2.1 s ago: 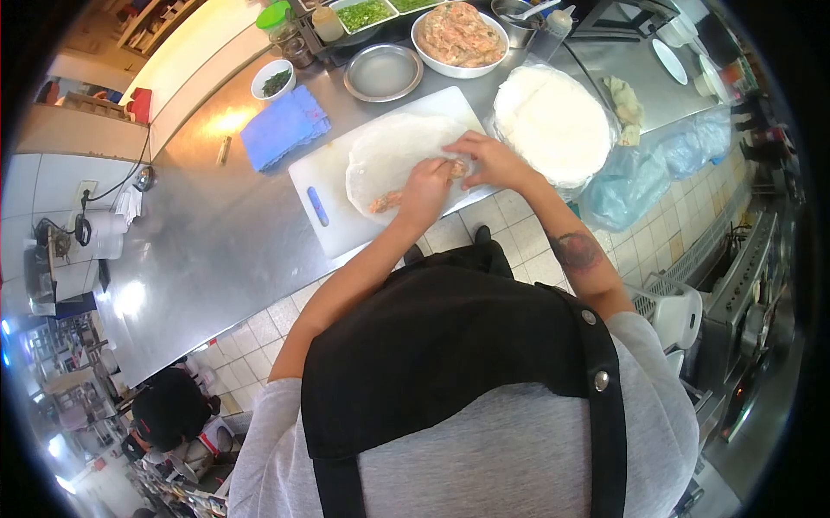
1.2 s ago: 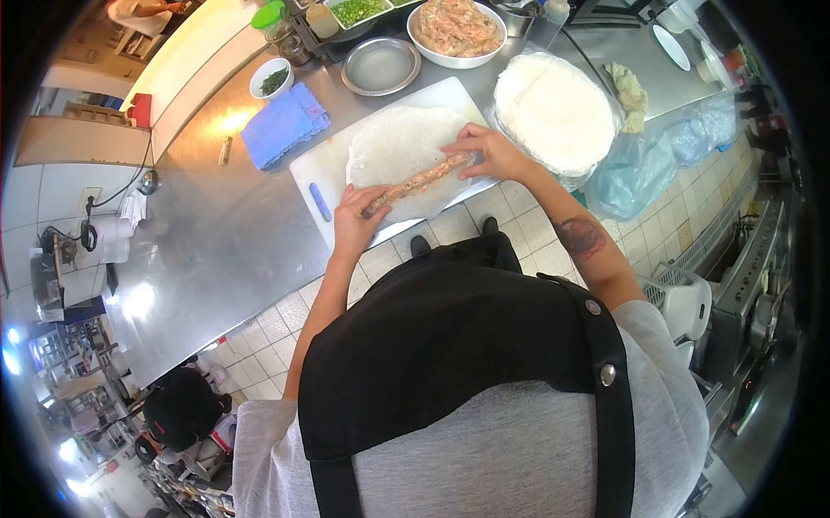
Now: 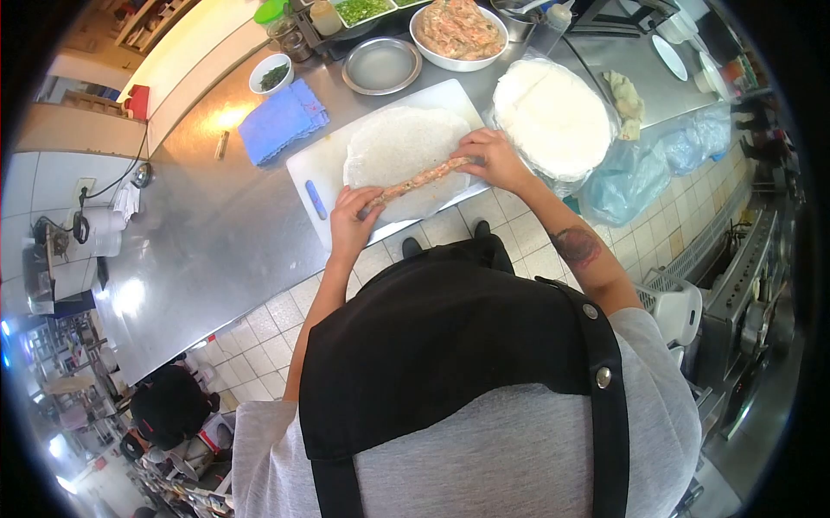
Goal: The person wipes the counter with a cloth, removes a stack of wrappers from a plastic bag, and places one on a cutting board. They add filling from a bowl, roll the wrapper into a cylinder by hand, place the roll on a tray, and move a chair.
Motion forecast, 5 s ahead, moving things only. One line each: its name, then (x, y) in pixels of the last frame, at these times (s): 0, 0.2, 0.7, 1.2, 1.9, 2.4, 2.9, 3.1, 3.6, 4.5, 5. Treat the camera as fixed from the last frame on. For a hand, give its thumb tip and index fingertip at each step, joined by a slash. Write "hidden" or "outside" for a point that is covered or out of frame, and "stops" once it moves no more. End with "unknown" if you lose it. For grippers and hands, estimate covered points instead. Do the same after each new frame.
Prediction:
white spring roll wrapper: (406, 159) (406, 159) (406, 159) (401, 164) (405, 165) (403, 160) (397, 151) (387, 149) (390, 144) stops
left hand: (382, 207)/(379, 193) (378, 206)/(375, 193) (370, 206)/(368, 200) (392, 229)/(385, 215) (402, 221)/(401, 215) (397, 211)/(397, 203) (367, 180)/(370, 167) (385, 199)/(393, 181) (390, 187)/(389, 170) (409, 187)/(405, 176) (427, 175)/(425, 169)
right hand: (463, 171)/(456, 157) (466, 170)/(458, 155) (460, 160)/(459, 152) (468, 171)/(459, 154) (462, 161)/(462, 154) (462, 194)/(450, 159) (438, 149)/(433, 142) (428, 140)/(422, 133) (410, 177)/(405, 165) (449, 164)/(438, 154) (450, 171)/(442, 160)

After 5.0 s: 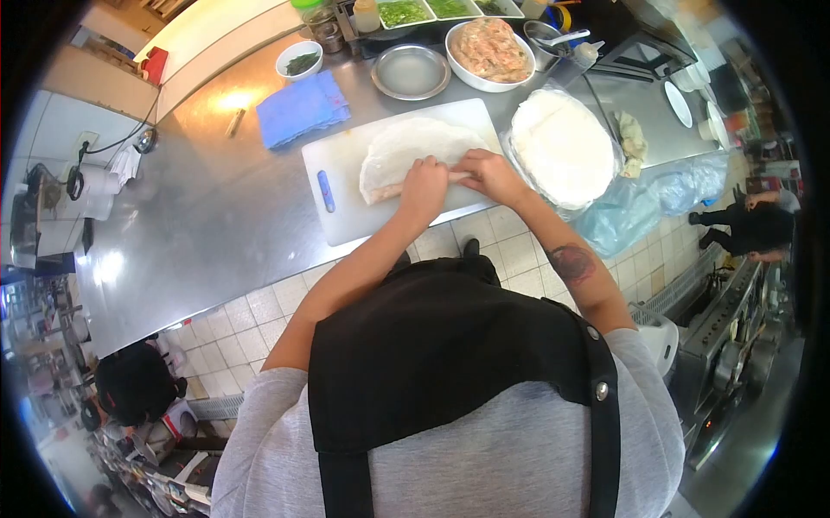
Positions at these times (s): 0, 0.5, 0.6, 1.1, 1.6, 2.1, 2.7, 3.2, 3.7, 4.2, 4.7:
white spring roll wrapper: (415, 153) (415, 158) (416, 158) (427, 155) (430, 160) (438, 157) (424, 162) (416, 160) (412, 157) (411, 151) (411, 160)
left hand: (440, 185)/(439, 179) (400, 155)/(405, 149) (398, 153)/(405, 148) (394, 152)/(404, 145) (389, 153)/(403, 146) (442, 183)/(447, 170) (400, 208)/(399, 190) (388, 201)/(380, 190) (379, 183)/(382, 173) (408, 187)/(411, 177) (397, 190)/(396, 186)
right hand: (464, 184)/(458, 172) (431, 195)/(423, 180) (432, 195)/(424, 181) (391, 204)/(386, 190) (395, 212)/(383, 196) (483, 186)/(482, 171) (467, 192)/(464, 171) (461, 181)/(461, 168) (451, 172)/(442, 167) (424, 187)/(423, 176) (437, 184)/(430, 168)

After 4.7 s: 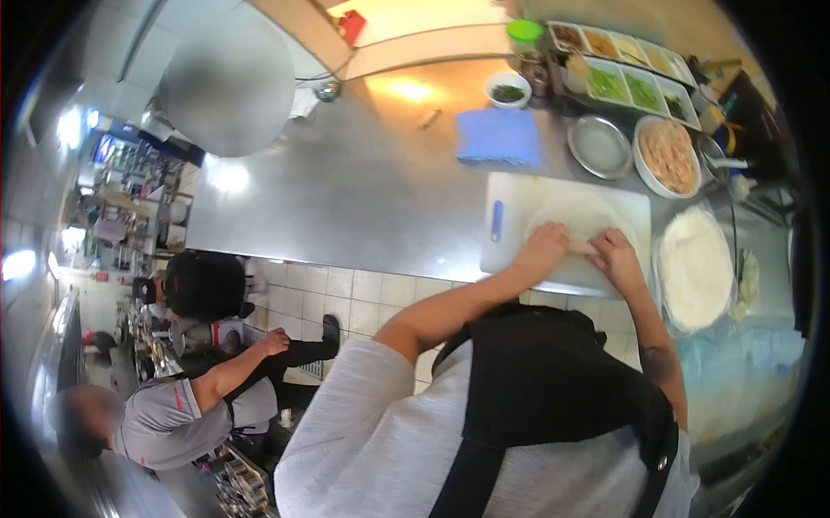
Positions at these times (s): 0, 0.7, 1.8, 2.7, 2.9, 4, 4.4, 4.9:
white spring roll wrapper: (580, 229) (588, 230) (590, 221) (588, 227) (587, 224) (585, 220) (586, 210) (582, 210)
left hand: (558, 250)/(558, 246) (542, 248)/(552, 239) (578, 245)/(585, 232) (540, 229)/(542, 222) (542, 224)/(545, 220) (538, 226)/(541, 217) (539, 211)/(541, 207) (543, 215)/(546, 201)
right hand: (591, 260)/(592, 244) (618, 264)/(614, 246) (592, 253)/(593, 236) (622, 249)/(622, 238) (622, 242)/(624, 239) (621, 246)/(623, 234) (625, 226)/(624, 222) (619, 231)/(617, 224)

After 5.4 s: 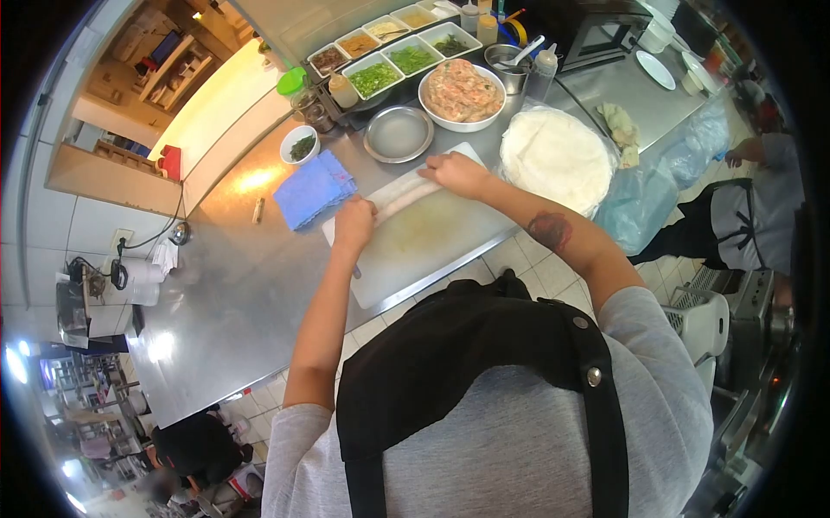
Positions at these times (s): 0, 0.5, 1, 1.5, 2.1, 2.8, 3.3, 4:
white spring roll wrapper: (402, 194) (396, 194) (401, 189) (400, 208) (389, 221) (414, 218) (400, 204) (410, 188)
left hand: (370, 216)/(372, 213) (365, 206)/(367, 200) (395, 224)/(396, 214) (392, 197)/(398, 200) (409, 202)/(404, 188) (435, 213)/(435, 206) (435, 198)/(430, 205) (430, 230)/(420, 235)
right hand: (438, 179)/(432, 176) (435, 187)/(423, 177) (419, 192)/(407, 182) (424, 218)/(414, 205) (386, 224)/(380, 209) (413, 213)/(411, 204) (409, 210)/(402, 178) (425, 195)/(381, 156)

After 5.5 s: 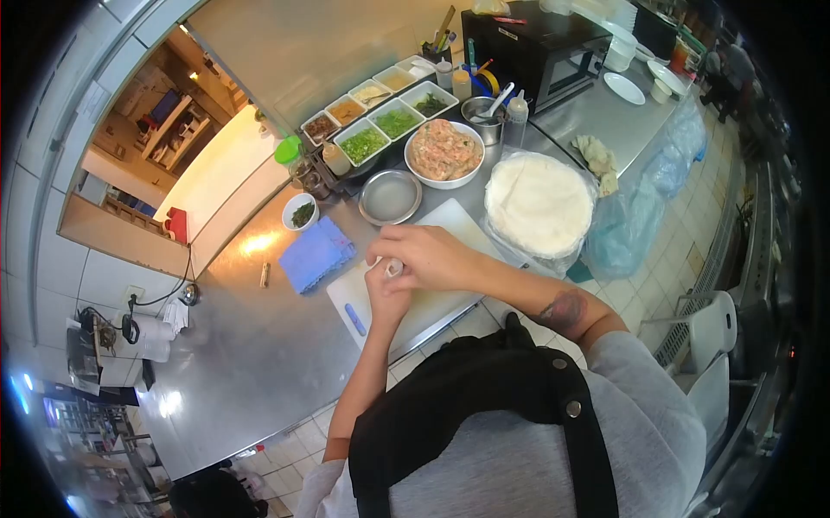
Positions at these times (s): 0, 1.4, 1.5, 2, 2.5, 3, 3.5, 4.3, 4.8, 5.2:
white spring roll wrapper: (394, 268) (403, 270) (406, 270) (534, 297) (687, 365) (702, 441) (700, 450) stops
left hand: (410, 263)/(406, 260) (431, 269)/(426, 259) (436, 271)/(429, 262) (528, 257)/(528, 260) (661, 342)/(663, 315) (631, 373)/(629, 360) (601, 363)/(596, 356) (524, 381)/(517, 368) (519, 407)/(509, 410) (564, 403)/(555, 405)
right hand: (391, 287)/(391, 268) (406, 261)/(403, 254) (409, 262)/(406, 247) (514, 326)/(513, 304) (679, 376)/(683, 378) (699, 447)/(699, 449) (691, 458)/(690, 461) (682, 367)/(687, 370) (687, 360)/(676, 358) (703, 350)/(696, 345)

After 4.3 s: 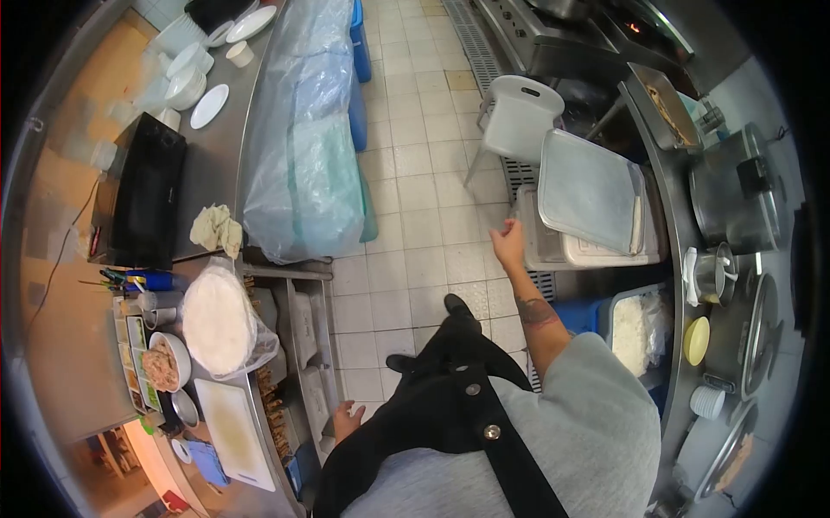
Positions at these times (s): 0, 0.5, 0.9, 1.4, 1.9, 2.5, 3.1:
white plastic chair: (519, 123) (519, 123) (519, 123) (498, 123) (461, 169) (451, 264) (423, 324)
left hand: (360, 409)/(349, 403) (389, 417)/(388, 424) (414, 383)/(410, 391) (439, 409)/(434, 416) (450, 465)/(444, 468) (475, 498)/(473, 497) outside
right hand: (492, 230)/(505, 222) (523, 178)/(513, 187) (532, 148)/(523, 150) (500, 141)/(493, 140) (488, 201)/(477, 198) (467, 294)/(459, 295) (423, 360)/(420, 367)

